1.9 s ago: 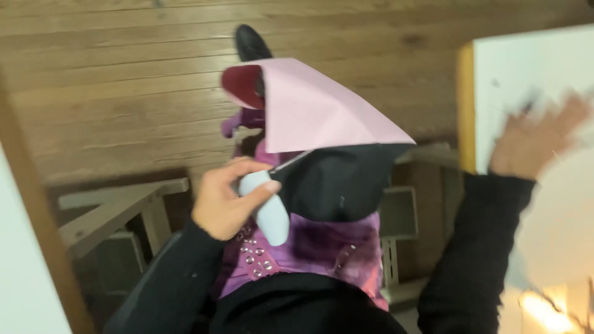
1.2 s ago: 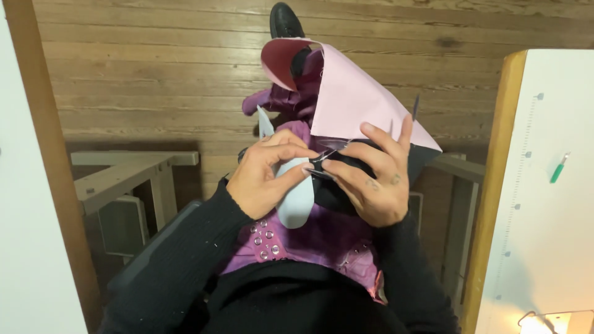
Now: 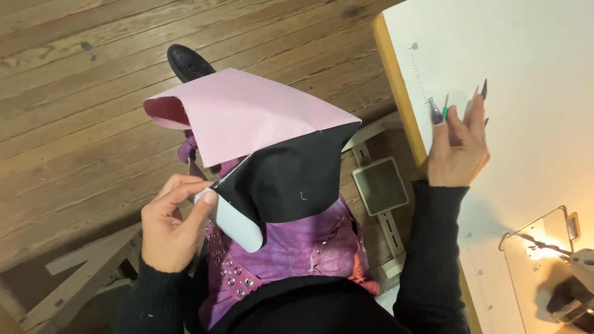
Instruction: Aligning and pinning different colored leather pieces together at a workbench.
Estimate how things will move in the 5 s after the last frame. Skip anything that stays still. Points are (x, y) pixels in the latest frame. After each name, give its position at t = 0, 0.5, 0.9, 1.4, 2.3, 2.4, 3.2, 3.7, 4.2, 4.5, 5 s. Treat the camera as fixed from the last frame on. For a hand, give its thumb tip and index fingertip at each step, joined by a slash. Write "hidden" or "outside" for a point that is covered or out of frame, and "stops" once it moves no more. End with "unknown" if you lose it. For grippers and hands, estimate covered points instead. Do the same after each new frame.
pink, black and white stitched leather piece: (260, 148) (245, 159) (235, 159) (234, 158) (237, 156) (237, 157) (236, 157) (235, 157) (239, 158) (226, 158) (238, 156)
green-handled seam ripper: (445, 109) (298, 194) (207, 199) (198, 197) (212, 186) (209, 201) (207, 201) (204, 196) (208, 196) (248, 164) (255, 170)
left hand: (213, 199)/(216, 188) (222, 202)/(218, 191) (215, 202)/(218, 192) (213, 199)/(216, 188) (216, 199)/(216, 188) (217, 201)/(217, 190) (214, 198)/(216, 186) (217, 196)/(219, 186) (221, 197)/(221, 189) (210, 189)/(195, 173) (201, 174)/(198, 174)
right hand: (440, 123)/(450, 106) (342, 184)/(330, 180) (251, 184)/(250, 203) (240, 186)/(239, 201) (249, 178)/(246, 193) (244, 193)/(246, 203) (241, 197)/(241, 205) (242, 186)/(233, 199) (243, 182)/(235, 197) (292, 154)/(275, 163) (290, 157)/(277, 165)

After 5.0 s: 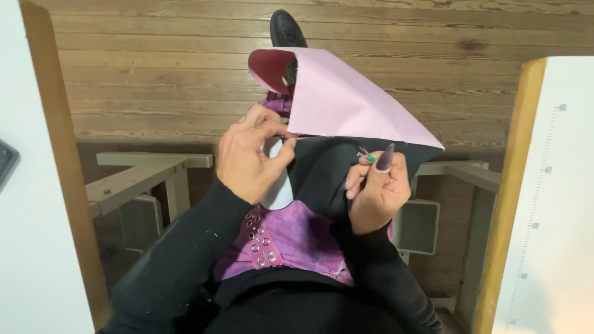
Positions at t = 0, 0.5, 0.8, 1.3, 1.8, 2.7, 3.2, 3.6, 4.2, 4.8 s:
pink, black and white stitched leather piece: (336, 135) (338, 133) (337, 136) (347, 148) (347, 144) (342, 138) (339, 137) (343, 137) (338, 134) (337, 134)
green-handled seam ripper: (370, 158) (378, 157) (393, 158) (403, 156) (401, 155) (400, 151) (399, 153) (367, 157) (320, 162) (314, 159)
left hand: (294, 140)/(291, 138) (278, 117)/(277, 120) (304, 159)/(300, 160) (315, 202)/(332, 212) (328, 192)/(329, 189) (301, 152)/(309, 150) (251, 119)/(262, 142) (311, 159)/(309, 148) (310, 164)/(312, 156) (307, 165)/(310, 158)
right hand: (388, 156)/(367, 159) (392, 160)/(371, 160) (399, 163)/(395, 156) (409, 162)/(401, 156) (405, 158)/(394, 153) (403, 156)/(393, 153) (404, 156)/(393, 153) (373, 159)/(366, 161) (336, 166)/(327, 175) (334, 161)/(324, 170)

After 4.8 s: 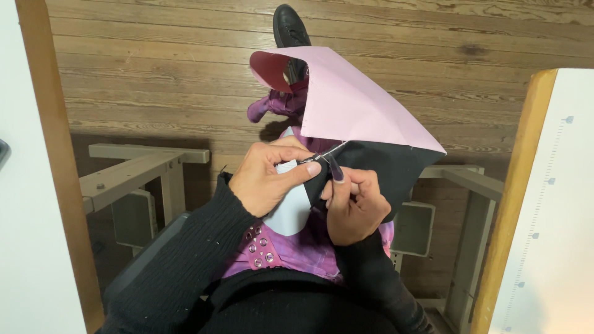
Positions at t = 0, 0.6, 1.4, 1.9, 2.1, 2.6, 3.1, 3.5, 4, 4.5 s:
pink, black and white stitched leather piece: (348, 139) (348, 141) (351, 144) (347, 137) (340, 133) (336, 140) (371, 146) (367, 141) (353, 149) (341, 138)
green-handled seam ripper: (330, 167) (349, 173) (465, 198) (560, 219) (560, 219) outside outside outside hidden hidden
left hand: (317, 170)/(320, 163) (318, 170)/(319, 161) (314, 173)/(314, 158) (316, 172)/(323, 159) (320, 172)/(323, 161) (295, 175)/(297, 162) (339, 151)/(339, 146) (345, 137)/(332, 130) (331, 129)/(320, 151) (280, 143)/(274, 105)
right hand: (344, 167)/(333, 175) (363, 170)/(344, 182) outside/(593, 224) (330, 157)/(331, 149) (334, 155)/(336, 150) outside outside outside outside outside

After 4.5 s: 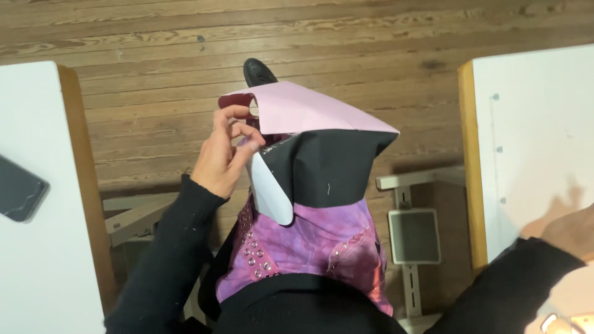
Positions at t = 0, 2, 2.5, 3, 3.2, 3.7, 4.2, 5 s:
pink, black and white stitched leather piece: (304, 133) outside outside (304, 67) (332, 106) (356, 105) (338, 144) (336, 146)
left hand: (255, 142)/(246, 112) outside outside outside outside (265, 4)/(259, 5) (322, 162)/(317, 154) (309, 143)/(313, 138)

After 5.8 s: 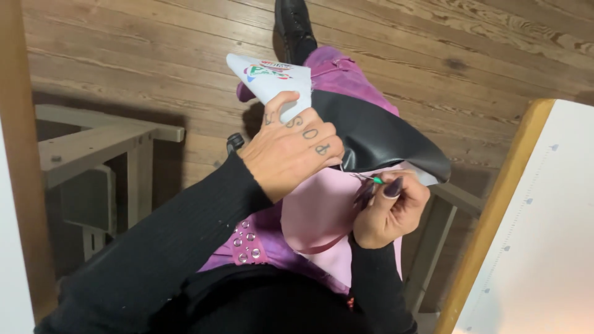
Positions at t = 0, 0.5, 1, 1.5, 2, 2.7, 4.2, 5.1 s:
pink, black and white stitched leather piece: (345, 170) (342, 165) (340, 166) (337, 164) (336, 163) (338, 163) (334, 160) (340, 162)
green-handled seam ripper: (376, 180) (365, 174) (357, 173) (350, 168) (349, 166) (363, 167) (354, 161) (361, 167)
left hand: (334, 154)/(332, 153) (330, 151)/(327, 150) (332, 151)/(327, 147) (329, 150)/(325, 147) (324, 151)/(326, 147) (326, 145)/(323, 145) (325, 142)/(323, 141) (335, 157)/(324, 158)
right hand: (394, 183)/(392, 180) (378, 178)/(375, 176) (369, 173)/(367, 175) (356, 169)/(362, 165) (359, 173)/(379, 162) (380, 168)/(395, 161) (370, 161)/(381, 153) (380, 166)/(389, 159)

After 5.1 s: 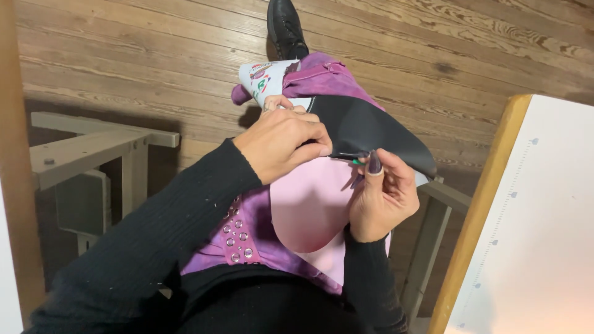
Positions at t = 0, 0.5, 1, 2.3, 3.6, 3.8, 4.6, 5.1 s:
green-handled seam ripper: (355, 161) (352, 160) (350, 163) (352, 161) (335, 157) (327, 156) (353, 168) (352, 172)
left hand: (328, 151)/(319, 152) (328, 150)/(320, 143) (328, 144)/(313, 142) (331, 139)/(317, 137) (328, 138)/(315, 140) (329, 139)/(314, 139) (335, 152)/(318, 146) (341, 153)/(324, 142)
right hand: (373, 159)/(382, 153) (370, 160)/(379, 152) (355, 165)/(365, 162) (364, 161)/(375, 156) (349, 155)/(356, 146) (347, 156)/(357, 149) (367, 171)/(378, 167) (365, 172)/(377, 170)

